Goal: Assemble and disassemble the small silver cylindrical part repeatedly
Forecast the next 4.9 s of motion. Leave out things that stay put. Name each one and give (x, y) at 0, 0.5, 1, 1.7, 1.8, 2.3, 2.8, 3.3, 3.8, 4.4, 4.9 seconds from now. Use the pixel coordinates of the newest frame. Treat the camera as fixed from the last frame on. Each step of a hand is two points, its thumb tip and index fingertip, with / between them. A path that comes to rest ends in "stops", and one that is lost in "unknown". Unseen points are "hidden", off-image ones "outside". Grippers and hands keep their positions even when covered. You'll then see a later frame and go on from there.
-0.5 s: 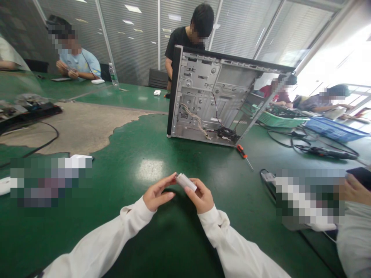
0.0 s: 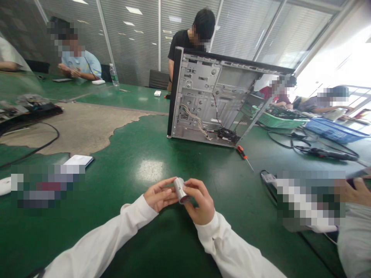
silver cylinder with red interior: (181, 191) (172, 189) (169, 186) (169, 186) (169, 186) (171, 188) (183, 203) (183, 210) (192, 216) (303, 244) (303, 243)
left hand: (171, 192)/(177, 180) (174, 196)/(171, 181) (173, 194)/(171, 179) (170, 193)/(172, 180) (170, 193)/(172, 180) (172, 195)/(174, 181) (180, 212)/(184, 195) (179, 214)/(184, 204) (175, 208)/(181, 199) (174, 204)/(180, 197) (174, 203)/(180, 197)
right hand: (187, 198)/(182, 191) (189, 193)/(183, 183) (186, 193)/(187, 203) (165, 253)/(157, 243) (172, 238)/(164, 237) (189, 208)/(180, 207) (202, 187)/(198, 186) (190, 207)/(184, 205) (200, 216)/(188, 210) (321, 247)/(315, 229) (322, 241)/(325, 230)

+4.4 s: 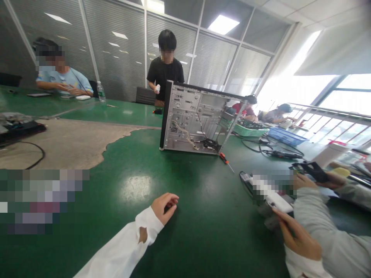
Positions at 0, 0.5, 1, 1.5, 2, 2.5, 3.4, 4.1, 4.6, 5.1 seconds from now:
silver cylinder with red interior: (272, 222) (273, 222) (262, 221) (168, 191) (168, 191) (169, 191) (172, 192) (177, 190) (179, 184) (180, 183)
left hand: (175, 207)/(179, 200) (175, 206)/(179, 200) (176, 205)/(180, 200) (164, 192)/(164, 181) (169, 197)/(171, 185) (170, 195)/(168, 185) (168, 188)/(165, 184) (166, 186)/(169, 189) (166, 190)/(169, 183) (174, 199)/(170, 180)
right hand: (282, 220)/(278, 209) (282, 216)/(284, 209) (267, 223)/(271, 214) (170, 197)/(170, 182) (188, 180)/(187, 176) (184, 185)/(182, 180) (178, 204)/(176, 183) (180, 198)/(181, 181) (182, 189)/(186, 181) (185, 182)/(184, 180)

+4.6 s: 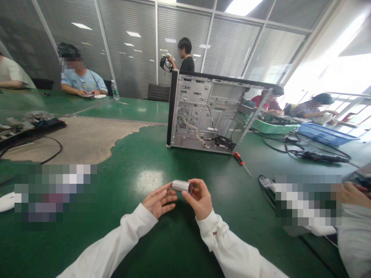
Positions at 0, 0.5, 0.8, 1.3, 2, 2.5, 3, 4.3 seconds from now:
silver cylinder with red interior: (182, 186) (183, 185) (179, 192) (175, 194) (169, 187) stops
left hand: (167, 192)/(171, 185) (175, 204)/(172, 181) (178, 209)/(174, 183) (172, 197)/(172, 190) (162, 185)/(173, 190) stops
right hand: (185, 193)/(190, 183) (189, 184)/(188, 182) (184, 189)/(182, 187) (183, 192)/(179, 182) (182, 192)/(185, 201) (186, 187)/(182, 185) (184, 191)/(185, 189) (189, 184)/(182, 190)

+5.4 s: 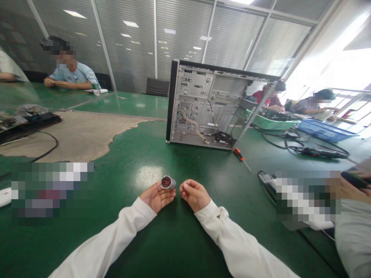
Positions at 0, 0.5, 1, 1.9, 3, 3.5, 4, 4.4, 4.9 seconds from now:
silver cylinder with red interior: (168, 183) (169, 184) (169, 184) (168, 184) (167, 181) (175, 189) (172, 189) (172, 189) (165, 182)
left hand: (162, 181)/(173, 186) (163, 182)/(173, 186) (163, 183)/(173, 187) (163, 183)/(173, 184) (166, 185)/(163, 177) (171, 199)/(175, 182) (172, 197)/(170, 178) (172, 197)/(171, 179) (161, 190)/(158, 171)
right hand: (184, 185)/(184, 186) (186, 184)/(187, 189) (206, 178)/(202, 206) (208, 185)/(202, 212) (191, 177)/(181, 176) (178, 198)/(179, 179) (179, 190)/(176, 183) (178, 188)/(174, 185) (190, 189)/(188, 183)

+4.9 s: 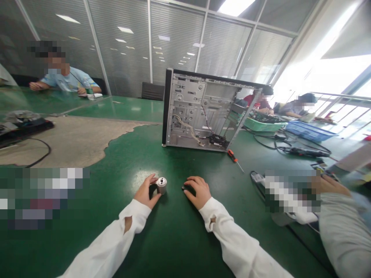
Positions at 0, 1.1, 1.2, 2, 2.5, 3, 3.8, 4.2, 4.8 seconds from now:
silver cylinder with red interior: (162, 185) (178, 193) (178, 194) (299, 239) (293, 236) stops
tiny black cap: (183, 188) hidden hidden (181, 189) (176, 191) hidden hidden hidden hidden
left hand: (158, 193)/(155, 175) (162, 210)/(170, 183) (162, 210)/(171, 183) (164, 207)/(169, 183) (161, 205)/(165, 182) (162, 203)/(166, 183) stops
right hand: (186, 191)/(184, 186) (181, 201)/(184, 180) (181, 202)/(185, 180) (282, 232)/(303, 225) (182, 194)/(175, 192) (293, 221)/(289, 212) (302, 225)/(304, 223) (299, 230)/(302, 230) (282, 208)/(282, 200)

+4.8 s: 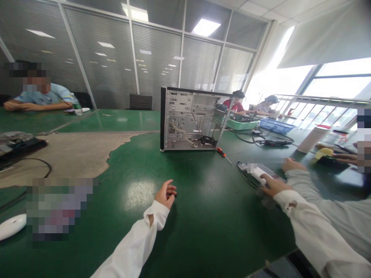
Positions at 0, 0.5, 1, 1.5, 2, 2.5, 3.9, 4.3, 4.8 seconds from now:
silver cylinder with dark interior: (262, 190) (188, 182) (171, 181) (171, 179) (169, 178) (166, 180) (161, 185) (168, 187) (174, 188)
left hand: (172, 196)/(173, 182) (169, 193)/(167, 177) (172, 188)/(167, 174) (175, 183)/(173, 175) (169, 177)/(162, 174) (164, 180)/(162, 172) (160, 181)/(163, 175) (167, 183)/(170, 179) (171, 179)/(175, 182)
right hand: (263, 185)/(262, 179) (189, 181)/(185, 167) (182, 182)/(183, 171) (185, 176)/(183, 171) (183, 179)/(182, 174) (183, 183)/(180, 175) (182, 183)/(180, 176) (177, 196)/(170, 186) (178, 194)/(175, 181)

